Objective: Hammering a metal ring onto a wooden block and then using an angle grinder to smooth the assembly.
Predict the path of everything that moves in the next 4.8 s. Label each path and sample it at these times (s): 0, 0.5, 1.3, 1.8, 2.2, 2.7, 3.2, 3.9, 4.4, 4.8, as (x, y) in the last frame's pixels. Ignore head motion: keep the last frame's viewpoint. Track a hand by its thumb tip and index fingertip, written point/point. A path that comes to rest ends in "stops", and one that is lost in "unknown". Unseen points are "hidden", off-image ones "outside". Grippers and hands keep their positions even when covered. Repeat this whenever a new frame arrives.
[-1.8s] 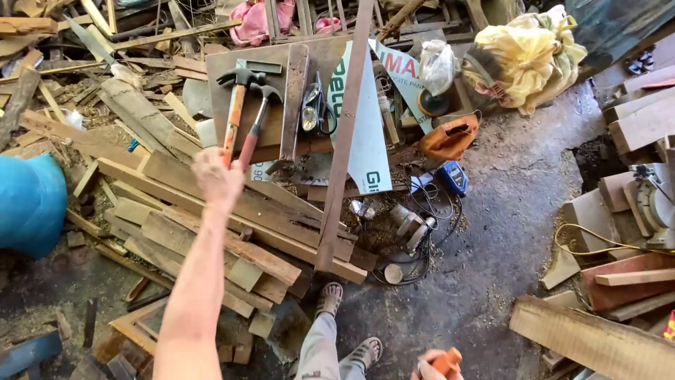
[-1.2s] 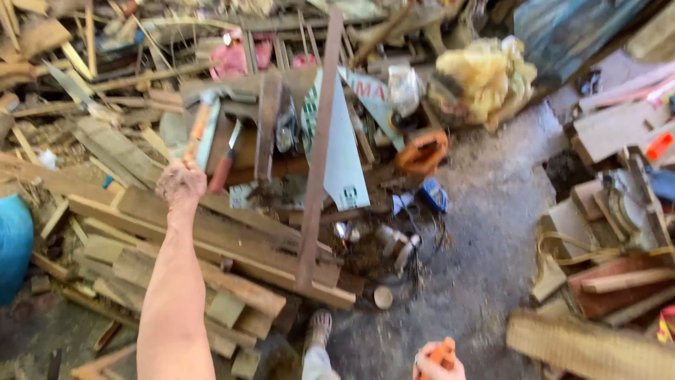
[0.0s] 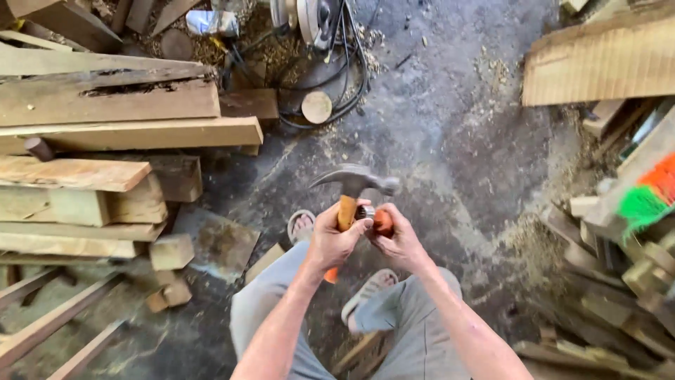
claw hammer with orange handle: (346, 210) (344, 176) (346, 177) (349, 176) (338, 196) (334, 203) (333, 204) (335, 200) (337, 207) (334, 208)
orange wooden tool handle: (383, 222) (354, 175) hidden hidden (350, 175) (347, 175) stops
metal ring: (365, 212) hidden hidden hidden (352, 180) (350, 180) (348, 179) (344, 182) stops
left hand: (374, 221)/(366, 210) (352, 186)/(347, 177) (353, 186)/(346, 180) (355, 182)/(348, 174) (344, 197)/(341, 187) (335, 208)/(341, 197) (336, 209)/(336, 198) (336, 209)/(340, 199) (338, 216)/(339, 205) (334, 215)/(338, 204)
right hand: (369, 228)/(372, 218) (341, 179)/(345, 174) (340, 184)/(339, 170) (340, 187)/(338, 172) (343, 181)/(340, 168) (347, 182)/(340, 163) (347, 182)/(340, 165) (341, 185)/(339, 167) (333, 187)/(336, 173) (335, 186)/(337, 173)

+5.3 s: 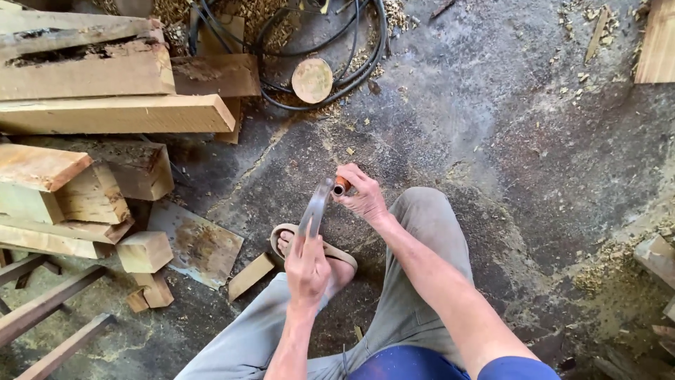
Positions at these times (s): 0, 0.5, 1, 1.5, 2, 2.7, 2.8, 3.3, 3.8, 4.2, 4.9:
claw hammer with orange handle: (311, 234) (309, 252) (317, 227) (313, 230) (323, 209) (338, 219) (340, 219) (309, 220) (153, 351) (224, 360) (212, 358)
orange wooden tool handle: (342, 184) (343, 182) (344, 180) (340, 185) (355, 151) (351, 159) (352, 160) (349, 157) (388, 170) (352, 228) (202, 224)
metal ring: (337, 190) (341, 188) (341, 187) (334, 192) (359, 146) (353, 166) (354, 167) (383, 157) (417, 146) (364, 206) (195, 212)
small pale wooden block: (145, 252) (145, 252) (145, 252) (145, 252) (145, 252) (145, 252) (145, 252) (145, 252) (145, 252) (145, 252) (224, 214)
left hand: (317, 238)/(319, 221) (320, 255)/(319, 239) (325, 235)/(326, 222) (322, 233)/(320, 214) (329, 223)/(321, 205) (341, 227)/(339, 211) (339, 227)/(339, 215) (323, 218)/(327, 193) (182, 322)/(183, 338) (240, 323)/(222, 332) (236, 236)/(195, 227)
right hand: (328, 191)/(334, 174) (330, 188)/(335, 171) (329, 190)/(336, 172) (330, 192)/(331, 178) (348, 153)/(353, 147) (350, 165)/(349, 159) (350, 165)/(348, 160) (346, 168)/(342, 155) (379, 160)/(394, 153) (347, 212)/(356, 214) (202, 220)/(196, 219)

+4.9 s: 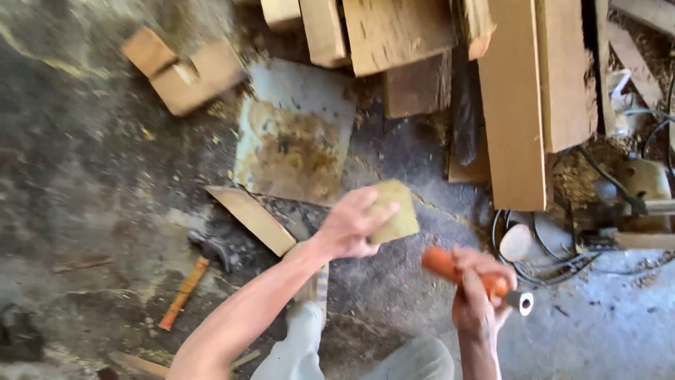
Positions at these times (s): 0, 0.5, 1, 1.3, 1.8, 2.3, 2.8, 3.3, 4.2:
claw hammer with orange handle: (191, 281) (193, 282) (348, 320) outside (424, 354) (429, 348) (370, 369) (323, 330) (395, 323)
orange wooden tool handle: (465, 273) (415, 239) (409, 241) (412, 243) (406, 236) (411, 244) (416, 241) (413, 240) (407, 240)
metal ring: (521, 302) (433, 252) (413, 248) (411, 247) (410, 247) (409, 246) (414, 246) (411, 244) (403, 243)
left hand: (375, 239)/(392, 204) (211, 276)/(195, 256) (318, 315)/(349, 302) (378, 372)/(391, 361) (379, 315)/(426, 314) (388, 323)/(415, 313) (359, 349)/(366, 331) (316, 314)/(324, 315) (368, 300)/(398, 294)
right hand: (465, 266)/(478, 272) (405, 233)/(410, 233) (393, 233)/(401, 233) (396, 235)/(403, 238) (393, 238)/(400, 232) (397, 237)/(408, 243) (403, 238)/(405, 237) (400, 234)/(405, 239) (393, 235)/(400, 233)

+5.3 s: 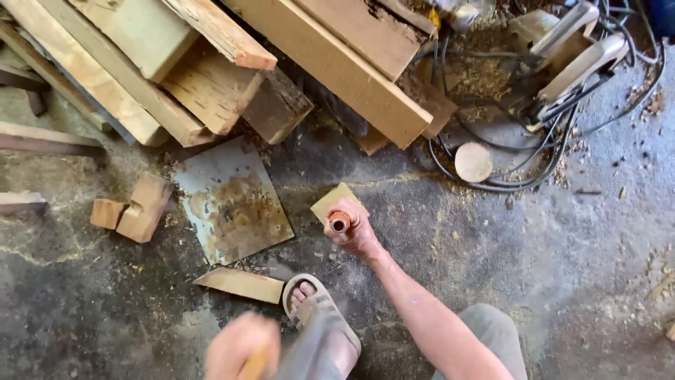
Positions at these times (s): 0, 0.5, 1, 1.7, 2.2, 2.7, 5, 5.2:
claw hammer with orange handle: (272, 357) (290, 276) (285, 283) (286, 271) (280, 279) (220, 332) (286, 262) (237, 354)
left hand: (272, 353)/(278, 348) (290, 285)/(308, 256) (293, 295)/(292, 280) (278, 295)/(305, 258) (271, 295)/(286, 274) (230, 332)/(242, 323) (288, 290)/(291, 263) (267, 357)/(256, 328)

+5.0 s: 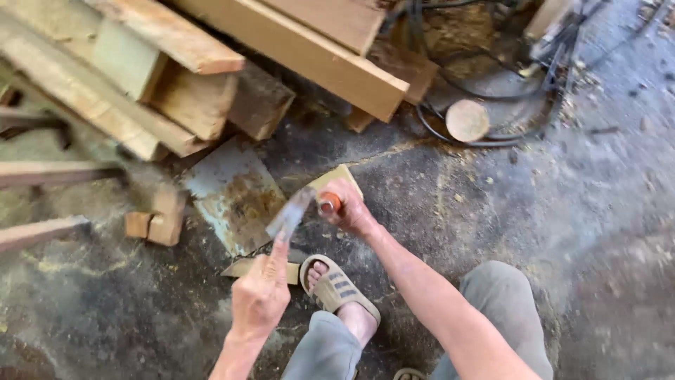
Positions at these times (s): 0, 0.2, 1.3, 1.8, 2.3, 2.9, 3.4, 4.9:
claw hammer with orange handle: (277, 248) (240, 334) (258, 275) (242, 351) (270, 255) (282, 277) (286, 274) (290, 277)
left hand: (284, 272)/(280, 249) (266, 332)/(257, 309) (266, 290)/(278, 276) (268, 347)/(260, 338) (278, 280)/(277, 259) (288, 288)/(284, 266) (272, 297)/(288, 276) (273, 309)/(278, 307)

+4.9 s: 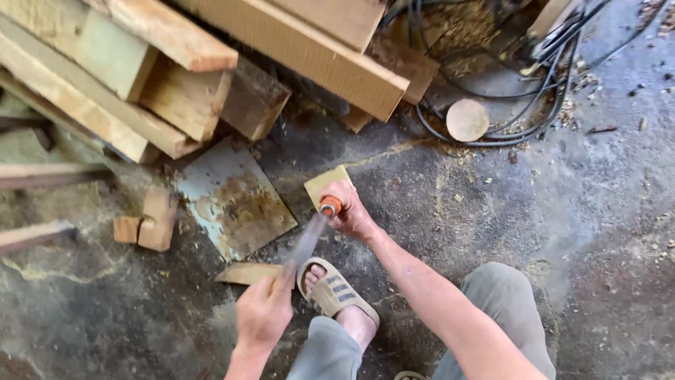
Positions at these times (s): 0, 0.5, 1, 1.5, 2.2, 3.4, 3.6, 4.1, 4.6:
claw hammer with orange handle: (289, 272) (272, 257) (280, 258) (272, 254) (292, 268) outside stops
orange wooden tool handle: (331, 206) (337, 205) (337, 204) (336, 206) (335, 204) outside outside outside outside
metal ring: (327, 211) (333, 210) (333, 211) (333, 212) hidden outside outside outside outside
left hand: (272, 305)/(277, 303) (272, 291)/(265, 264) (282, 275)/(281, 252) (273, 278)/(266, 261) (284, 276)/(299, 254) outside outside outside outside
right hand: (324, 206)/(328, 208) (326, 201)/(335, 207) (326, 206)/(328, 209) (326, 205)/(327, 207) (325, 207)/(325, 204) outside outside outside outside/(459, 364)

